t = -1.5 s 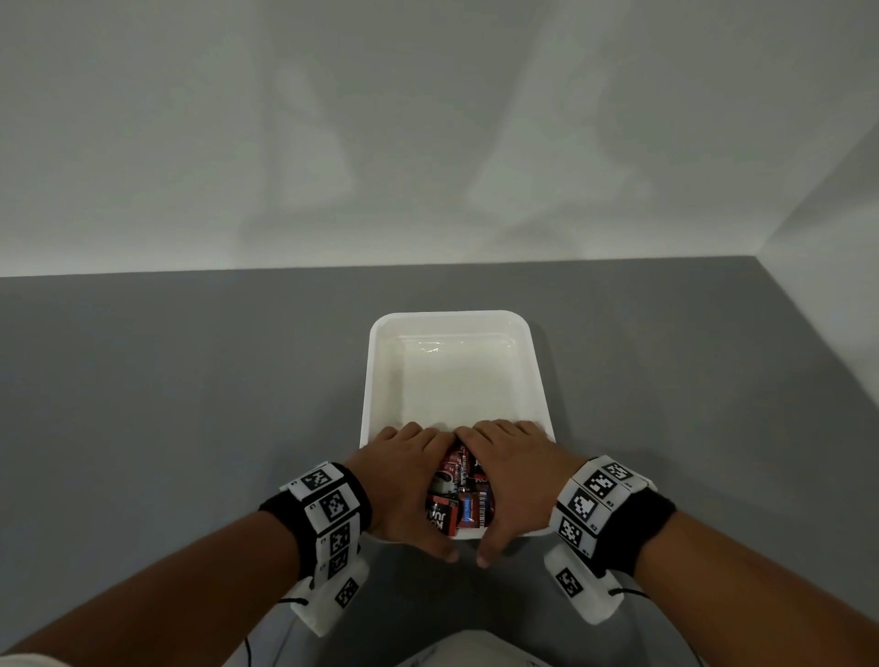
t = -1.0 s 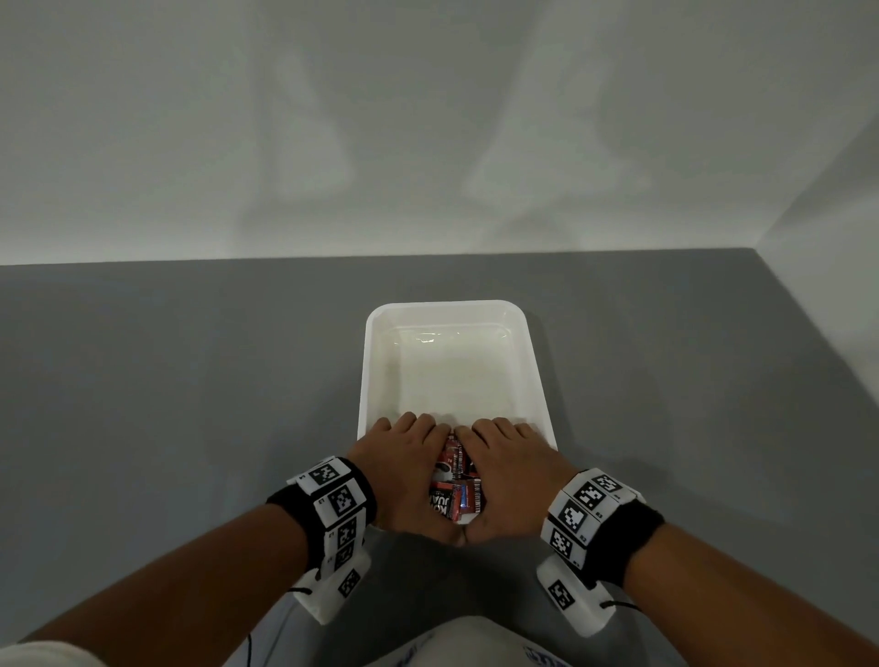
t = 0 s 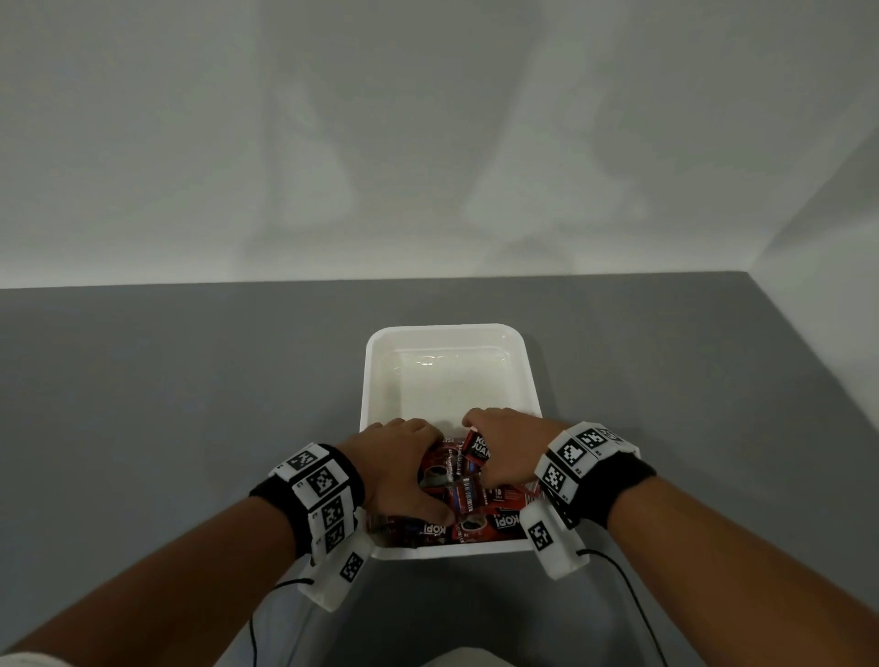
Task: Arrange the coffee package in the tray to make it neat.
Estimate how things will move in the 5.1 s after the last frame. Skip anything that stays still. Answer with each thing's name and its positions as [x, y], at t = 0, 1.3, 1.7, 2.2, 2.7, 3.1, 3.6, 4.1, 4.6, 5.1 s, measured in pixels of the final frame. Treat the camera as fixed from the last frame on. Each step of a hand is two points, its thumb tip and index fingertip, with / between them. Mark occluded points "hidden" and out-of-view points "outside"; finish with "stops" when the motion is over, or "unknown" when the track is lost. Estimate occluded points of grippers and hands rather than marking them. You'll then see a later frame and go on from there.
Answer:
bunch of red coffee sachets: [474, 448] [504, 384] [458, 382] [461, 414] [456, 420] [455, 396] [409, 400] [395, 386] [428, 401] [459, 396]
left hand: [458, 517]/[447, 448] [472, 460]/[451, 417] [477, 376]/[499, 383] [485, 389]/[495, 389] [489, 409]/[500, 403] [483, 383]/[491, 390] [453, 385]/[444, 393] [434, 386]/[426, 358] [436, 390]/[458, 379] [476, 402]/[475, 396]
right hand: [479, 481]/[468, 430] [471, 380]/[478, 371] [462, 432]/[450, 345] [455, 491]/[439, 333] [458, 487]/[434, 337] [461, 399]/[466, 329] [521, 360]/[507, 373] [496, 381]/[515, 343] [524, 374]/[519, 342] [472, 371]/[460, 371]

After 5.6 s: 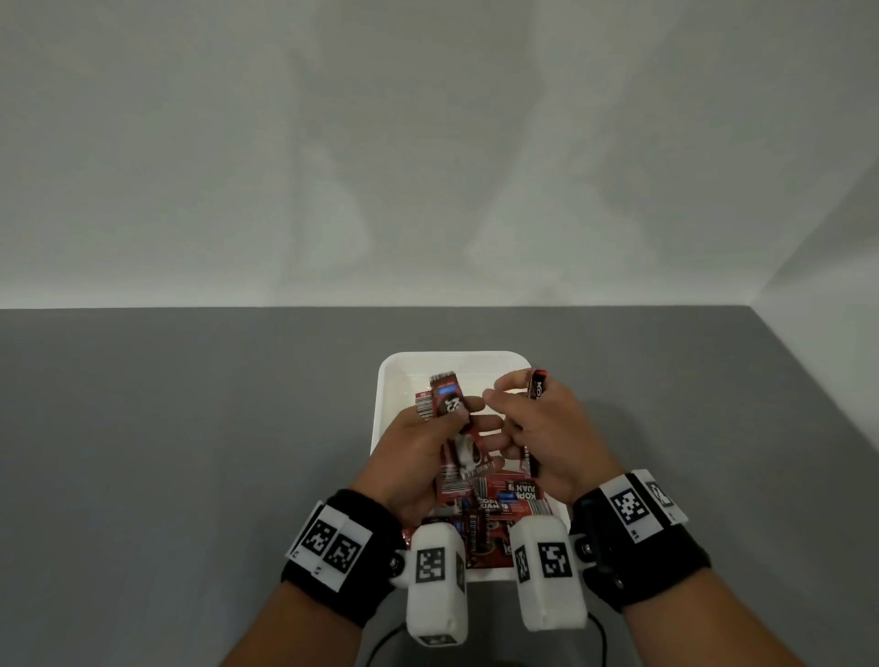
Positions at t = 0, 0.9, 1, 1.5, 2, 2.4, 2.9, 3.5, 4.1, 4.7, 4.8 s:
bunch of red coffee sachets: [446, 419] [450, 421] [465, 425] [551, 410] [527, 406] [532, 401] [480, 413] [458, 409] [458, 446] [405, 396] [406, 395]
left hand: [463, 413]/[486, 407] [471, 413]/[489, 402] [501, 425]/[509, 416] [443, 415]/[433, 402] [458, 418]/[484, 397] [480, 430]/[471, 409] [470, 412]/[461, 394] [479, 392]/[507, 396] [488, 438]/[498, 434] [447, 380]/[442, 378] [444, 381]/[441, 378]
right hand: [487, 392]/[499, 393] [484, 385]/[485, 389] [469, 392]/[478, 405] [506, 398]/[512, 395] [500, 388]/[500, 380] [484, 391]/[490, 396] [462, 465]/[470, 417] [457, 461]/[473, 348] [458, 514]/[432, 374] [467, 415]/[466, 386] [468, 405]/[470, 387]

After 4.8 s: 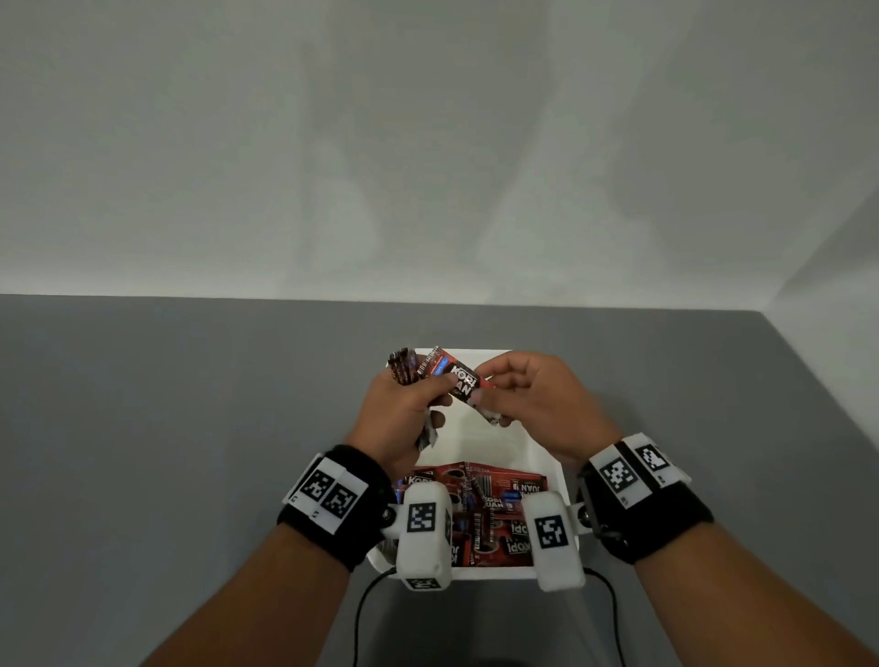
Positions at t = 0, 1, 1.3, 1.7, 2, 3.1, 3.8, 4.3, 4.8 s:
bunch of red coffee sachets: [413, 392] [377, 401] [390, 385] [399, 395] [400, 398] [404, 384] [363, 405] [371, 398] [375, 399]
red Kopi Juan coffee sachet: [461, 381] [494, 406] [487, 398] [485, 391] [482, 396] hidden hidden hidden [484, 385]
red Kopi Juan coffee sachet: hidden hidden hidden hidden hidden [424, 374] [436, 395] [435, 398] [438, 390]
left hand: [452, 379]/[449, 376] [383, 420]/[385, 399] [402, 396]/[402, 381] [403, 412]/[403, 403] [404, 418]/[406, 407] [426, 370]/[437, 374] [388, 392]/[390, 387] [397, 403]/[398, 395] [400, 406]/[404, 396]
right hand: [476, 404]/[478, 386] [508, 398]/[501, 406] [503, 388]/[497, 387] [506, 383]/[501, 387] [485, 417]/[486, 420] [430, 386]/[430, 379] [452, 397]/[448, 397] [456, 393]/[457, 393] [440, 433]/[447, 407]

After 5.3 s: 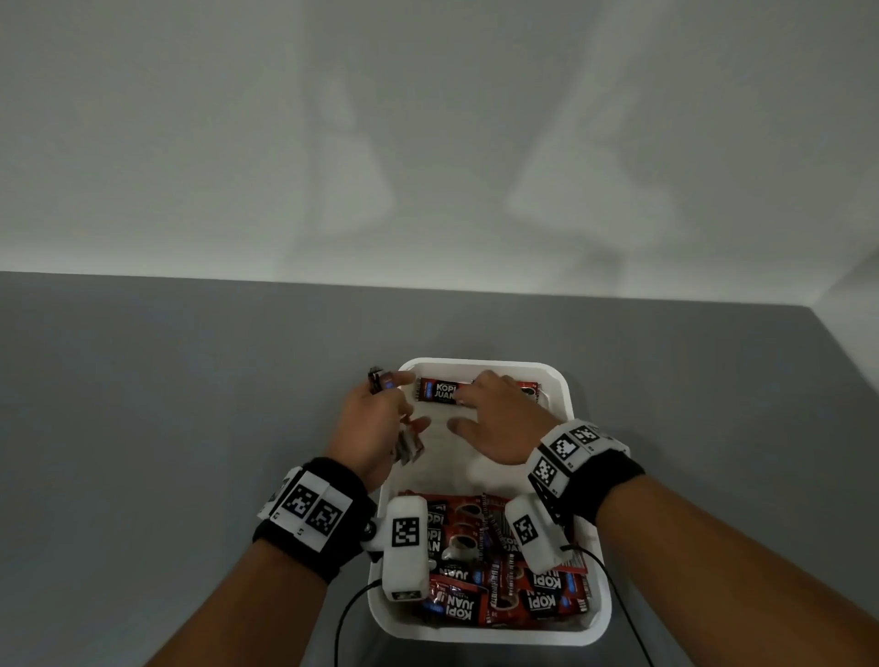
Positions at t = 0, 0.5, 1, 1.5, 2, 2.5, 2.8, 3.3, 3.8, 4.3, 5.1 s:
bunch of red coffee sachets: [394, 413] [414, 395] [400, 406] [394, 412] [398, 419] [413, 395] [392, 400] hidden hidden hidden hidden
red Kopi Juan coffee sachet: hidden [465, 379] [495, 405] [501, 401] [506, 400] hidden hidden hidden [506, 399] stops
red Kopi Juan coffee sachet: hidden hidden hidden hidden hidden hidden hidden [378, 409] [389, 414] [415, 395] [495, 409]
left hand: [401, 406]/[418, 385] [442, 374]/[446, 372] [429, 393]/[432, 389] [425, 400]/[429, 398] [408, 416]/[428, 393] [441, 377]/[443, 371] [415, 387]/[417, 379] [391, 394]/[401, 385] [394, 410]/[411, 393] [426, 399]/[430, 382] [429, 395]/[429, 389]
right hand: [447, 422]/[453, 401] [480, 384]/[477, 379] [512, 397]/[506, 396] [491, 427]/[493, 427] [482, 438]/[491, 413] [451, 404]/[449, 388] [473, 391]/[465, 386] [469, 395]/[456, 397] [456, 438]/[466, 443] [462, 411]/[453, 407] [501, 400]/[491, 405]

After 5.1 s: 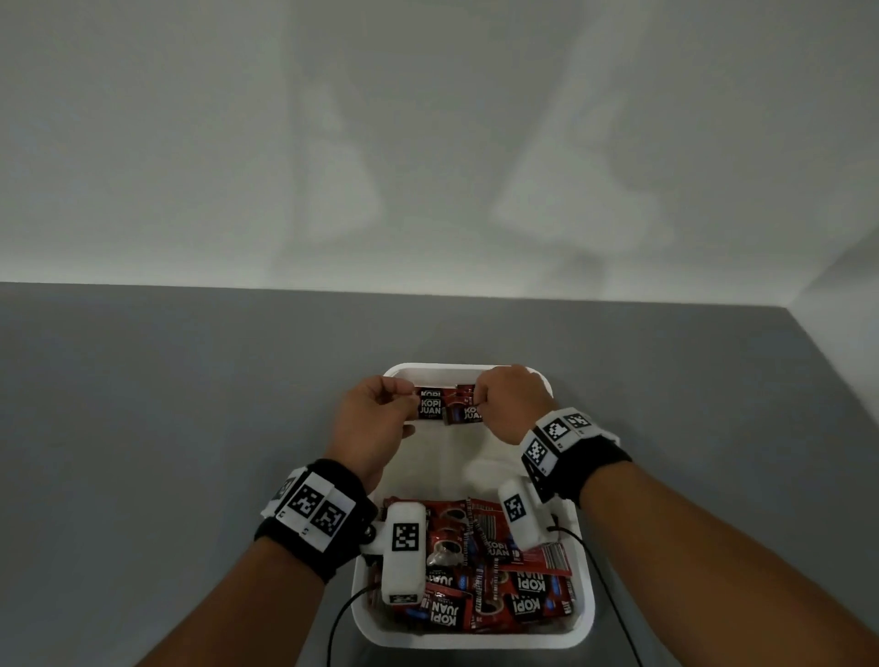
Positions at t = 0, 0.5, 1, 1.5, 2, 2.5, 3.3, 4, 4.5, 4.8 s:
small bunch of red coffee sachets: hidden hidden hidden [449, 525] [453, 527] [451, 461] [412, 430] [445, 430] [448, 400] [447, 422]
left hand: [413, 400]/[413, 394] [407, 409]/[410, 404] [382, 426]/[390, 414] [441, 566]/[449, 494] [446, 544]/[444, 527] [471, 443]/[482, 443] [449, 393]/[459, 401] [465, 413]/[481, 421] [464, 411]/[461, 420] [450, 441]/[462, 420]
right hand: [485, 403]/[476, 409] [483, 435]/[476, 444] [462, 474]/[455, 454] [488, 508]/[472, 484] [501, 506]/[483, 488] [444, 538]/[441, 389] [503, 402]/[502, 398] [475, 384]/[476, 387] [467, 439]/[461, 421] [470, 385]/[470, 369]

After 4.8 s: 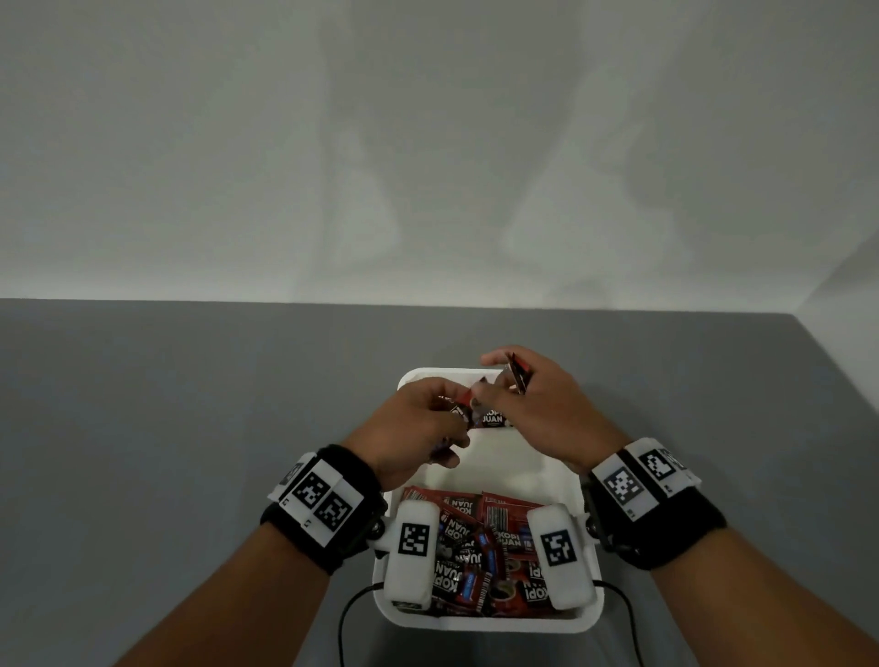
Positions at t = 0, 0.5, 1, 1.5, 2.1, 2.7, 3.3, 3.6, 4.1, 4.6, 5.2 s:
small bunch of red coffee sachets: [460, 415] [458, 412] [480, 395] [476, 425] [450, 396] [417, 392] [378, 422] [379, 427] [387, 429] [387, 430] [428, 400]
red Kopi Juan coffee sachet: hidden hidden hidden hidden hidden [475, 376] [444, 416] [447, 424] [449, 418] [447, 418] hidden
left hand: [463, 433]/[473, 414] [453, 396]/[445, 394] [487, 394]/[492, 393] [482, 395]/[500, 388] [470, 376]/[482, 386] [446, 371]/[448, 379] [400, 400]/[402, 400] [404, 406]/[404, 406] [413, 415]/[415, 412] [408, 419]/[414, 413] [440, 371]/[447, 359]
right hand: [480, 381]/[480, 366] [463, 423]/[471, 391] [472, 450]/[472, 357] [470, 493]/[450, 360] [466, 414]/[481, 372] [498, 384]/[496, 377] [460, 413]/[453, 414] [469, 412]/[465, 410] [452, 456]/[458, 441] [447, 454]/[453, 435] [459, 400]/[466, 387]

